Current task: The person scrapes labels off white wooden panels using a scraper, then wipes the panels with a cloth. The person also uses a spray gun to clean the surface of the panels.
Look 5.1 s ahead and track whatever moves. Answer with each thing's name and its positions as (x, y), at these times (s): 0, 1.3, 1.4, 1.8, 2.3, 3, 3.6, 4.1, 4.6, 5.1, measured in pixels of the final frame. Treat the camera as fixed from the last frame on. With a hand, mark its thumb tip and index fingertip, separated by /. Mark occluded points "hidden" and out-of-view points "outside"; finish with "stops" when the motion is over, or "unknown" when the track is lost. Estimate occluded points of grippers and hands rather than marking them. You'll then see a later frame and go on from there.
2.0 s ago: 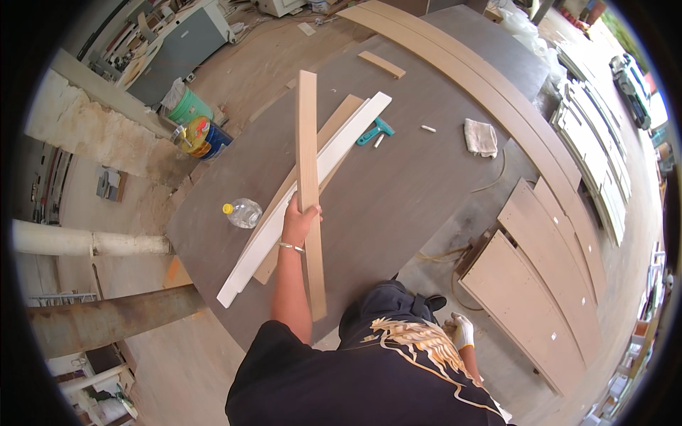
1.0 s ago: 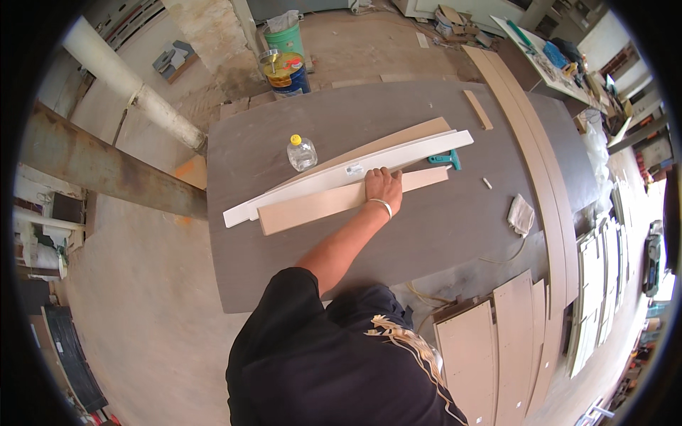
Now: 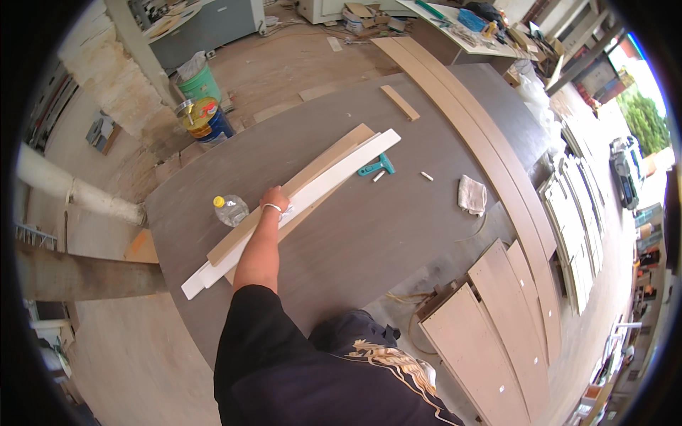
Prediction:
long narrow tan wooden strip: (290, 187) (296, 177) (298, 177) (288, 172) stops
yellow air spray gun with hose: hidden hidden hidden hidden (448, 249) (421, 278) (468, 389) (412, 367) (447, 381) (452, 358)
left hand: (290, 201)/(280, 189) (277, 199)/(270, 191) (286, 200)/(280, 187) (389, 264)/(398, 247) (414, 254)/(422, 235) (413, 251)/(421, 232) (376, 339)/(389, 329) (251, 347)/(247, 340) (277, 358)/(275, 348) (387, 326)/(388, 319)
right hand: (415, 364)/(417, 356) (411, 367)/(407, 362) (409, 369)/(406, 365) (387, 378)/(387, 373) (367, 301)/(367, 300) (382, 296)/(386, 290) (469, 382)/(467, 378) (404, 356)/(403, 361) (448, 371)/(445, 369) (449, 345)/(448, 349)

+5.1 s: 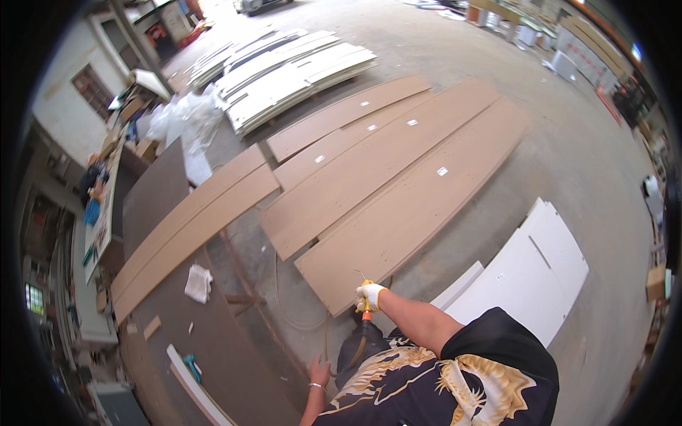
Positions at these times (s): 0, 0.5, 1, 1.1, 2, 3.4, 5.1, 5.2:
yellow air spray gun with hose: (367, 293) (421, 224) (484, 180) (498, 171) (483, 195) (371, 278) (388, 293) (397, 288)
large tan wooden panel with label: (421, 202) (421, 202) (421, 202) (421, 202) (421, 202) (425, 231) (412, 219) (410, 217)
left hand: (327, 362)/(323, 357) (358, 298)/(354, 300) (377, 298)/(374, 299) (386, 298)/(382, 299) (392, 318)/(384, 314) (324, 304)/(325, 314) (315, 311)/(324, 315) (309, 308)/(317, 314)
right hand: (355, 291)/(359, 292) (413, 220)/(409, 222) (477, 178)/(474, 182) (490, 170)/(487, 173) (472, 198)/(468, 202) (385, 317)/(382, 319) (385, 321)/(385, 322) (392, 314)/(392, 314)

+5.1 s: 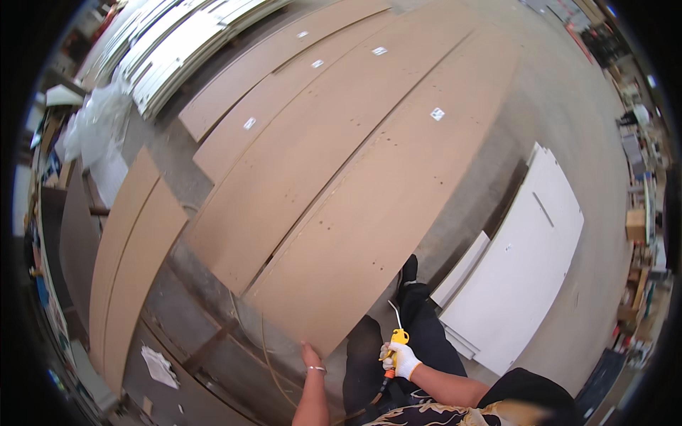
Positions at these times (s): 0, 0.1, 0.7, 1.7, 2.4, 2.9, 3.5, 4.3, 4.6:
yellow air spray gun with hose: (399, 341) (406, 331) (446, 304) (411, 303) (378, 335) (367, 314) (371, 314) (365, 319) (361, 317)
large tan wooden panel with label: (320, 133) (320, 133) (320, 133) (320, 133) (320, 133) (312, 147) (298, 156) (317, 157) (325, 154)
left hand: (299, 340)/(310, 337) (291, 340)/(302, 337) (271, 331)/(283, 335) (327, 323)/(300, 325) (271, 305)/(260, 316) (207, 279)/(215, 290) (202, 283)/(210, 292) (221, 272)/(225, 282) (235, 286)/(242, 294)
right hand: (389, 344)/(390, 344) (396, 333)/(396, 333) (436, 302)/(436, 302) (399, 306)/(399, 307) (367, 342)/(364, 343) (354, 321)/(351, 323) (356, 318)/(354, 320) (350, 325)/(347, 325) (345, 323)/(343, 323)

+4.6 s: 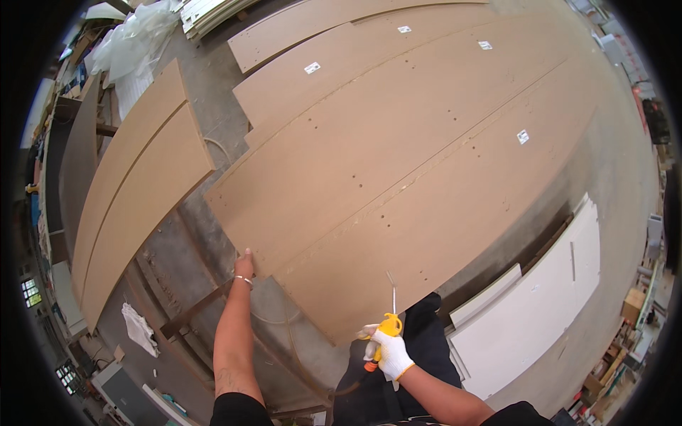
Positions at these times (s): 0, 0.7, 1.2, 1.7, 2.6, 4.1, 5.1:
yellow air spray gun with hose: (389, 328) (506, 299) (514, 264) (584, 209) (510, 247) (339, 383) (338, 383)
large tan wooden panel with label: (389, 128) (393, 107) (402, 103) (409, 90) stops
left hand: (246, 247)/(250, 257) (244, 247)/(243, 251) (268, 284)/(261, 274) (329, 361)/(326, 358) (313, 401)/(311, 394) outside outside
right hand: (371, 331)/(366, 329) (493, 294)/(493, 292) (501, 256)/(500, 256) (570, 200)/(570, 201) (492, 235)/(482, 236) (346, 387)/(342, 382) (425, 327)/(423, 325)

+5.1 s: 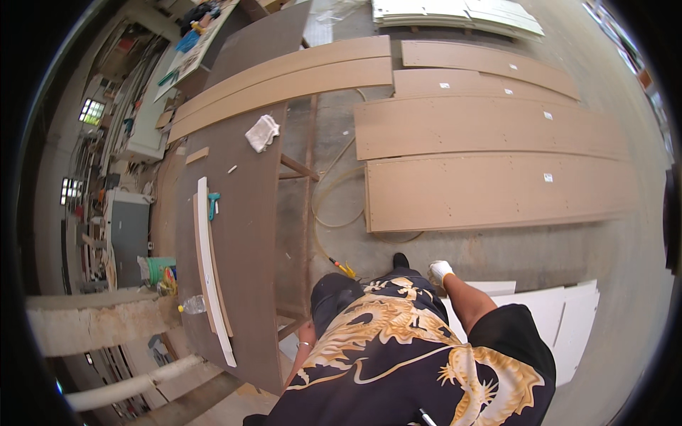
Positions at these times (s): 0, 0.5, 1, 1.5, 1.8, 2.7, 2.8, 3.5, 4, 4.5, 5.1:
white wiping cloth: (262, 133) (262, 133) (262, 133) (267, 132) (284, 130) (350, 186) (342, 160) (386, 134) (352, 166) (392, 191) (413, 195)
left hand: (313, 320)/(313, 323) (318, 302)/(319, 303) (287, 203)/(290, 203) (280, 130)/(281, 129) (291, 134)/(292, 131) (363, 188)/(364, 184) (343, 175)/(351, 166) (330, 174)/(336, 168) (375, 206)/(381, 179) (301, 219)/(302, 216) (199, 323)/(188, 320)
right hand: (428, 275)/(427, 274) (424, 254)/(422, 253) (420, 246)/(418, 246) (401, 283)/(405, 277) (380, 242)/(390, 232) (354, 219)/(350, 201) (360, 191)/(349, 173) (420, 142)/(411, 135) (401, 180)/(391, 175) (412, 185)/(409, 183) (430, 190)/(423, 188)

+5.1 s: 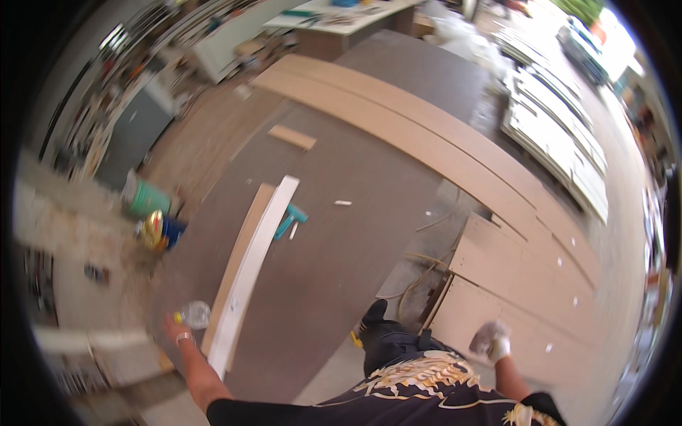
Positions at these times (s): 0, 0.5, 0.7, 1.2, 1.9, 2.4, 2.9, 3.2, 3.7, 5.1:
white wiping cloth: (488, 338) (464, 305) (469, 332) (476, 345) (444, 392) (450, 405) (453, 404) (456, 403) (451, 382) (485, 325)
clear plastic bottle with yellow cap: (194, 315) (193, 303) (221, 281) (347, 278) (348, 278) (348, 278) (348, 278) (348, 278) (348, 278) (407, 266)
left hand: (181, 326)/(167, 313) (188, 304)/(179, 297) (215, 294)/(208, 286) (336, 280)/(336, 270) (345, 354)/(345, 349) (388, 338)/(387, 334) (399, 338)/(399, 334) (396, 344)/(397, 341) (374, 366)/(377, 364) (392, 275)/(388, 242)
right hand: (492, 333)/(488, 328) (469, 308)/(468, 305) (472, 328)/(472, 325) (478, 349)/(477, 347) (454, 392)/(451, 383) (461, 408)/(459, 402) (462, 400)/(460, 397) (462, 401)/(461, 400) (458, 382)/(457, 378) (489, 339)/(487, 334)

